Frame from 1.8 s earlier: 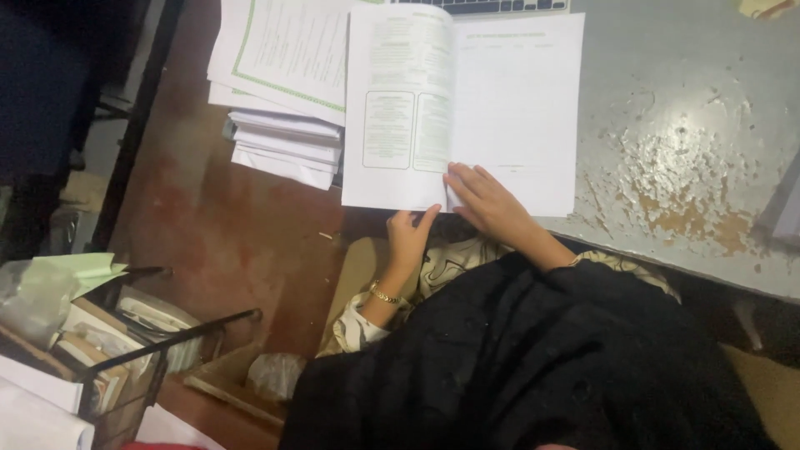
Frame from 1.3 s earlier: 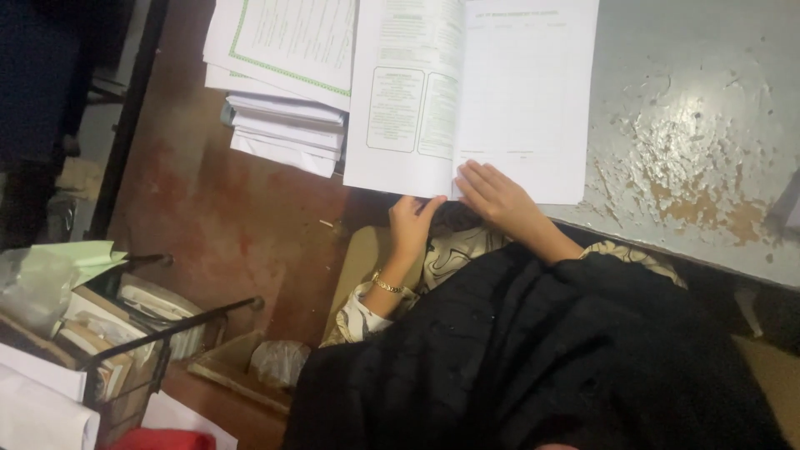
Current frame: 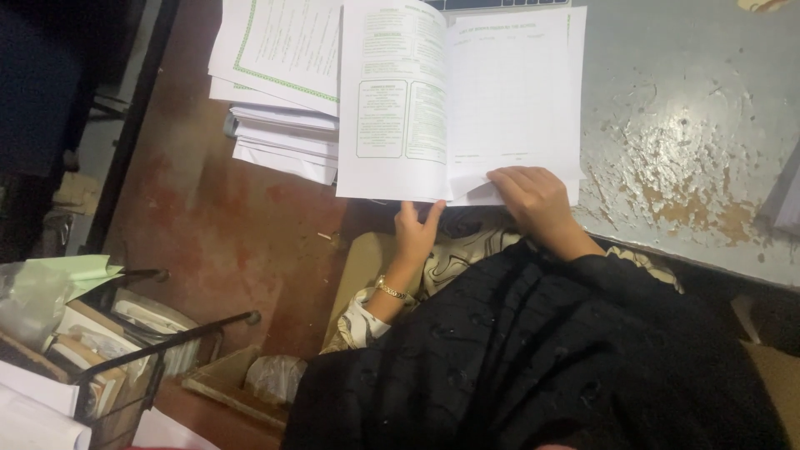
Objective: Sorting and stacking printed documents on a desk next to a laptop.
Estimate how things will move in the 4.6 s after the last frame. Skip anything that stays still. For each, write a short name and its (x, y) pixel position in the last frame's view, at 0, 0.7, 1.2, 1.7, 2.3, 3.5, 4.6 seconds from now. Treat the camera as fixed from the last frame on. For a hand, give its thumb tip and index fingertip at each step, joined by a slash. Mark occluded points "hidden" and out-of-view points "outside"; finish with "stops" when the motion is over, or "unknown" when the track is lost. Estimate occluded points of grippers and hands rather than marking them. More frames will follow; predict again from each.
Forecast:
green-bordered folded paper booklet: (456, 105) (456, 109) (454, 106) (463, 110) (465, 120) (531, 148) (705, 119)
left hand: (442, 206)/(423, 196) (425, 204)/(428, 223) (425, 199)/(420, 228) (428, 201)/(425, 228) (436, 220)/(425, 205) (464, 227)/(480, 209) (489, 205)/(490, 171)

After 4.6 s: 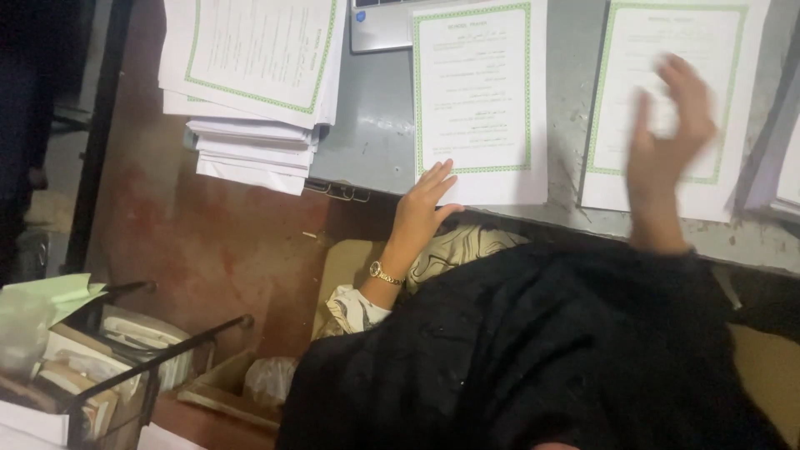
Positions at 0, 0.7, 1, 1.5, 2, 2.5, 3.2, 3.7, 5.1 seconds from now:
green-bordered folded paper booklet: (480, 100) (480, 100) (480, 100) (453, 93) (439, 127) (424, 135) (406, 114) (400, 115) (371, 130)
left hand: (461, 210)/(458, 175) (461, 211)/(457, 178) (462, 210)/(458, 177) (461, 212)/(455, 181) (458, 209)/(440, 165) (409, 185)/(417, 197) (365, 182)/(368, 166) (396, 203)/(400, 195) (373, 204)/(377, 201)
right hand: (653, 84)/(660, 61) (537, 14)/outside (541, 10)/(536, 3) (515, 71)/(527, 57) (493, 128)/(481, 97) (437, 159)/(428, 116) (408, 195)/(407, 161) (408, 200)/(405, 167) (476, 173)/(475, 170)

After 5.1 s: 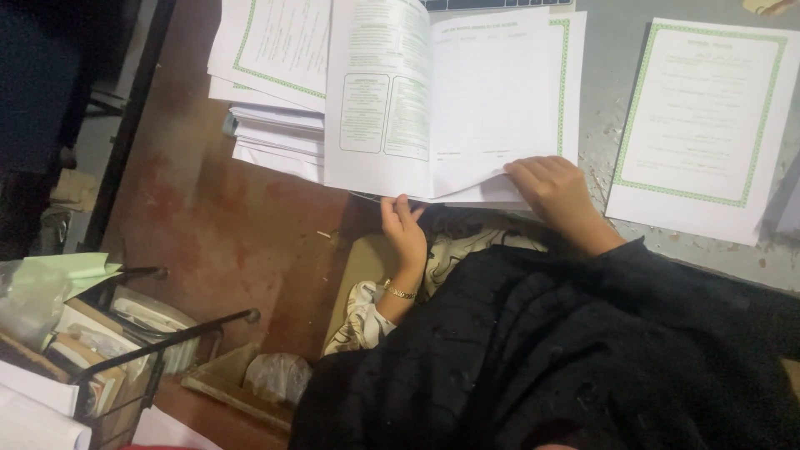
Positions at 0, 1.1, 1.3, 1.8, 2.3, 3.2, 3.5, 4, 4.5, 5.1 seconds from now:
green-bordered folded paper booklet: (438, 103) (439, 119) (442, 110) (455, 110) (457, 117) (496, 137) (525, 141) (556, 131) (727, 105) (719, 114)
left hand: (400, 198)/(404, 196) (413, 195)/(419, 218) (416, 198)/(422, 213) (417, 198)/(425, 225) (411, 209)/(421, 196) (438, 204)/(442, 198) (455, 217)/(469, 197) (515, 239)/(503, 208) (493, 214)/(489, 184) (485, 211)/(480, 187)
right hand: (510, 173)/(508, 170) (569, 86)/(564, 103) (641, 17)/(627, 33) (635, 24)/(627, 30) (523, 208)/(515, 194) (534, 233)/(524, 233) (558, 222)/(551, 203) (585, 212)/(594, 206) (725, 201)/(781, 199) (553, 152)/(580, 126)

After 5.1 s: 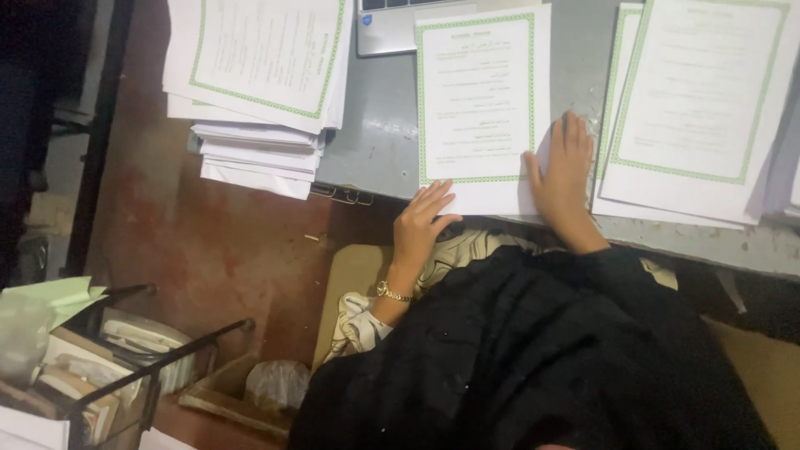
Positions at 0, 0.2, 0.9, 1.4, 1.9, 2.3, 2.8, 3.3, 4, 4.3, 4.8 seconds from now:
green-bordered folded paper booklet: (482, 110) (482, 110) (483, 111) (482, 111) (479, 110) (478, 112) (475, 114) (428, 114) (447, 104) (454, 106) (432, 110)
left hand: (465, 217)/(457, 194) (463, 217)/(456, 194) (463, 218)/(456, 194) (461, 217)/(452, 190) (441, 207)/(443, 184) (439, 207)/(441, 187) (425, 207)/(427, 178) (400, 199)/(399, 187) (431, 202)/(433, 196) (432, 201)/(435, 197) (400, 192)/(406, 210)
right hand: (528, 152)/(554, 123) (523, 136)/(549, 107) (534, 138)/(541, 108) (509, 167)/(527, 127) (510, 166)/(520, 130) (509, 167)/(519, 133) (505, 178)/(504, 136) (438, 214)/(460, 150) (433, 203)/(431, 171) (462, 193)/(462, 159) (581, 45)/(577, 44)

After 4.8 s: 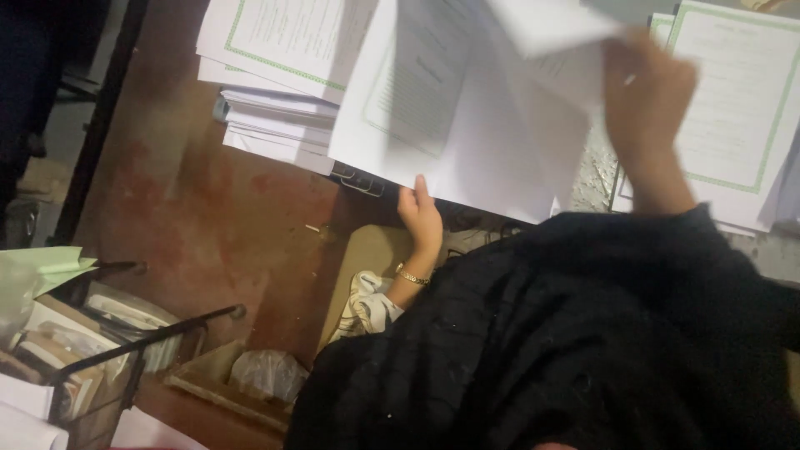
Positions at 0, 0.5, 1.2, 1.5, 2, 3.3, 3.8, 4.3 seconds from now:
green-bordered folded paper booklet: (462, 100) (463, 92) (490, 115) (519, 126) (526, 123) (724, 104) stops
green-bordered folded paper booklet: hidden hidden (544, 9) (544, 9) (544, 9) (544, 9) (548, 83) (523, 100)
left hand: (419, 181)/(422, 200) (415, 184)/(412, 180) (423, 198)/(432, 176) (465, 191)/(441, 164) (455, 189)/(399, 163) (484, 207)/(485, 191) (465, 199)/(469, 170) (424, 181)/(424, 175)
right hand: (617, 46)/(614, 44) outside/(626, 1) (510, 209)/(501, 175) (509, 210)/(502, 179) (542, 238)/(540, 220) (689, 172)/(736, 162) (591, 178)/(588, 155) (647, 181)/(634, 147)

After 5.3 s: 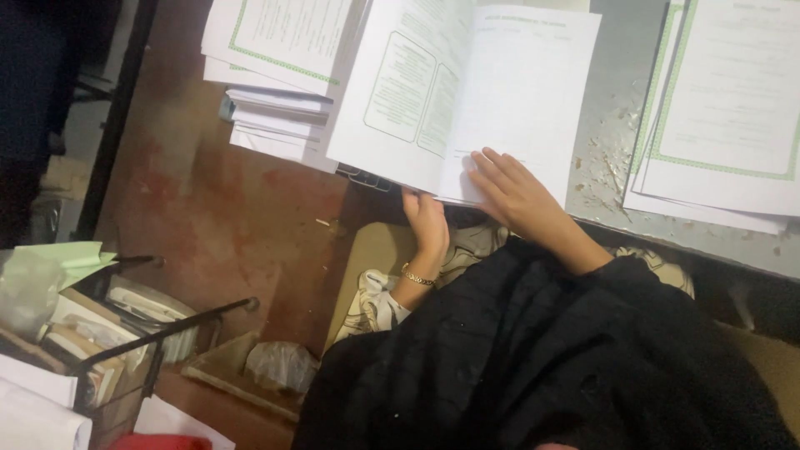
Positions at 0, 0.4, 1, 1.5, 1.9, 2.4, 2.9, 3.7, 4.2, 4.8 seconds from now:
green-bordered folded paper booklet: (462, 98) (457, 103) (458, 107) (466, 110) (463, 108) (471, 119) (532, 136) (574, 132) (737, 106) (737, 111)
green-bordered folded paper booklet: hidden hidden (560, 31) (560, 31) (560, 31) (560, 31) (560, 31) (560, 31) (560, 31) (518, 108)
left hand: (430, 179)/(408, 163) (423, 183)/(412, 173) (407, 179)/(411, 181) (404, 180)/(411, 194) (401, 181)/(409, 193) (413, 188)/(398, 181) (452, 197)/(462, 183) (516, 232)/(524, 217) (493, 217)/(495, 196) (479, 205)/(492, 188)
right hand: (477, 200)/(468, 169) (523, 194)/(508, 179) (637, 98)/(642, 96) (759, 20)/(787, 0) (672, 76)/(668, 70) (568, 220)/(555, 221) (551, 220)/(547, 234) (645, 186)/(643, 167) outside (715, 166)/(731, 148)

